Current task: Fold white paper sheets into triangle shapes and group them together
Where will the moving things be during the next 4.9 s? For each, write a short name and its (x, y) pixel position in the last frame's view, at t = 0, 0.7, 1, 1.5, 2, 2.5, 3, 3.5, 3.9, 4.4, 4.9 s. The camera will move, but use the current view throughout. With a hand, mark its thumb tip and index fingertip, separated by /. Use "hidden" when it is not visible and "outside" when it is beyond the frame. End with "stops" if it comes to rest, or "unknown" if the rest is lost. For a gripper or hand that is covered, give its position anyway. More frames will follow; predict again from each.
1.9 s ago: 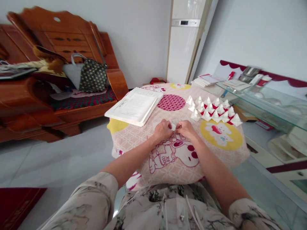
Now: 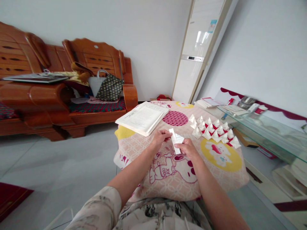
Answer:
small folded white paper: (177, 141) (179, 138) (179, 139) (177, 140) (179, 141) (177, 140) (177, 140) (176, 133) (176, 139) (175, 144) (178, 143)
left hand: (173, 134)/(169, 137) (178, 136)/(176, 138) (178, 137)/(176, 139) (176, 138)/(174, 141) (179, 139)/(176, 141) (177, 138)/(173, 137) (177, 138)/(174, 137) (174, 134)/(173, 136) (177, 136)/(174, 140) (177, 140)/(176, 141) (181, 142)/(179, 139)
right hand: (174, 145)/(180, 149) (177, 142)/(179, 145) (177, 143)/(179, 146) (175, 143)/(177, 145) (181, 138)/(182, 142) (181, 137)/(180, 141) (180, 137)/(180, 141) (178, 139)/(178, 144) (183, 135)/(178, 132) (179, 141)/(180, 141) (182, 139)/(181, 140)

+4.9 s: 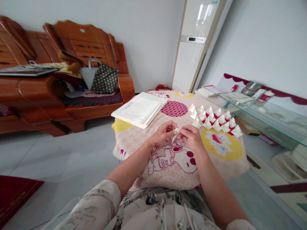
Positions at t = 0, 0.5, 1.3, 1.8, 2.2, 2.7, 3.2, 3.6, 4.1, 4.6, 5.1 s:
small folded white paper: (176, 134) (176, 132) (175, 128) (175, 128) (175, 129) (175, 132) (175, 132) (176, 131) (176, 133) (178, 132) (176, 125)
left hand: (179, 134)/(177, 130) (176, 132)/(175, 133) (174, 129)/(174, 129) (173, 130)/(174, 130) (173, 131)/(174, 131) (174, 127)/(172, 132) (174, 127)/(172, 132) (173, 127)/(171, 132) (175, 128)/(172, 133) (172, 123)/(172, 132) (170, 126)/(172, 116)
right hand: (180, 130)/(180, 132) (178, 130)/(179, 133) (177, 128)/(179, 131) (177, 129)/(177, 131) (176, 129)/(176, 132) (177, 130)/(178, 132) (176, 130)/(177, 131) (180, 126)/(179, 129) (179, 128)/(179, 132) (186, 124)/(187, 128) (185, 127)/(186, 126)

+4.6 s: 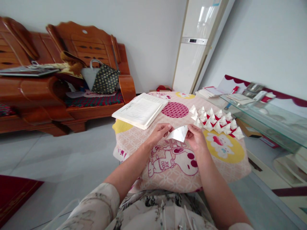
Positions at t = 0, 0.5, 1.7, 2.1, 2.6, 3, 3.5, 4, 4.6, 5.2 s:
small folded white paper: (178, 134) (177, 126) (176, 134) (177, 134) (178, 134) (177, 134) (178, 135) (178, 137) (178, 137) (176, 135)
left hand: (173, 125)/(173, 133) (171, 128)/(173, 117) (178, 135)/(177, 129) (180, 135)/(178, 130) (179, 133)/(178, 129) (176, 133)/(176, 131) (176, 133)/(176, 133) (177, 134)/(176, 134) (177, 131)/(178, 131) (177, 130)/(175, 133)
right hand: (187, 126)/(188, 129) (186, 129)/(187, 128) (180, 132)/(179, 133) (180, 131)/(180, 132) (181, 131)/(182, 132) (178, 131)/(179, 132) (178, 132)/(180, 135) (180, 133)/(181, 135) (179, 134)/(180, 136) (176, 134)/(177, 131)

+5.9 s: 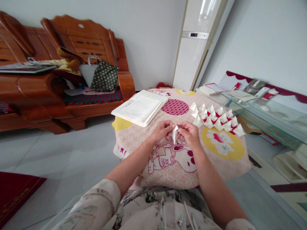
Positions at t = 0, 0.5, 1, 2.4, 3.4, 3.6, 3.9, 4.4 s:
small folded white paper: (175, 133) (169, 124) (172, 128) (177, 128) (176, 133) (177, 131) (177, 131) (180, 130)
left hand: (177, 125)/(173, 129) (164, 115)/(163, 122) (169, 118)/(166, 125) (180, 134)/(179, 119) (177, 130)/(178, 123) (175, 130)/(178, 123) (176, 129)/(178, 123) (175, 130)/(174, 123)
right hand: (178, 128)/(177, 126) (175, 129)/(174, 125) (176, 129)/(176, 131) (181, 126)/(181, 129) (178, 126)/(178, 118) (173, 133)/(177, 118) (172, 135)/(174, 121) (177, 129)/(180, 118)

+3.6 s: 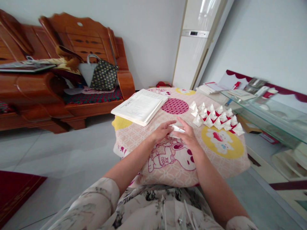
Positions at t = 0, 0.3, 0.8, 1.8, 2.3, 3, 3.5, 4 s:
left hand: (175, 129)/(178, 122) (176, 128)/(178, 122) (175, 129)/(174, 122) (172, 124)/(173, 118) (178, 136)/(179, 131) (176, 129)/(175, 132) stops
right hand: (173, 132)/(177, 117) (172, 134)/(174, 120) (177, 128)/(180, 117) (180, 125)/(181, 129) (178, 129)/(181, 134) (179, 127)/(178, 127) (181, 126)/(180, 129) (179, 128)/(180, 130)

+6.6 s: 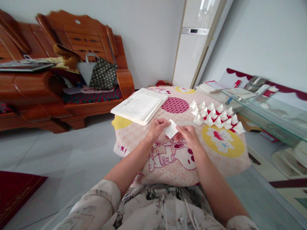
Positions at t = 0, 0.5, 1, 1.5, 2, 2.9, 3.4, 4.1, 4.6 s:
small folded white paper: (171, 129) (178, 131) (179, 130) (178, 130) (175, 125) (180, 130) (179, 135) (176, 133) (176, 137)
left hand: (172, 123)/(168, 128) (176, 128)/(172, 131) (176, 125)/(171, 129) (180, 129)/(175, 133) (174, 122)/(169, 129) (178, 135)/(181, 136) (177, 141)/(176, 145) (175, 140)/(174, 142) (172, 136)/(172, 138)
right hand: (175, 127)/(176, 135) (180, 125)/(180, 128) (183, 124)/(183, 126) (182, 124)/(182, 126) (181, 125)/(183, 128) (179, 136)/(180, 137) (187, 138)/(184, 136) (181, 138)/(178, 140) (179, 134)/(179, 137)

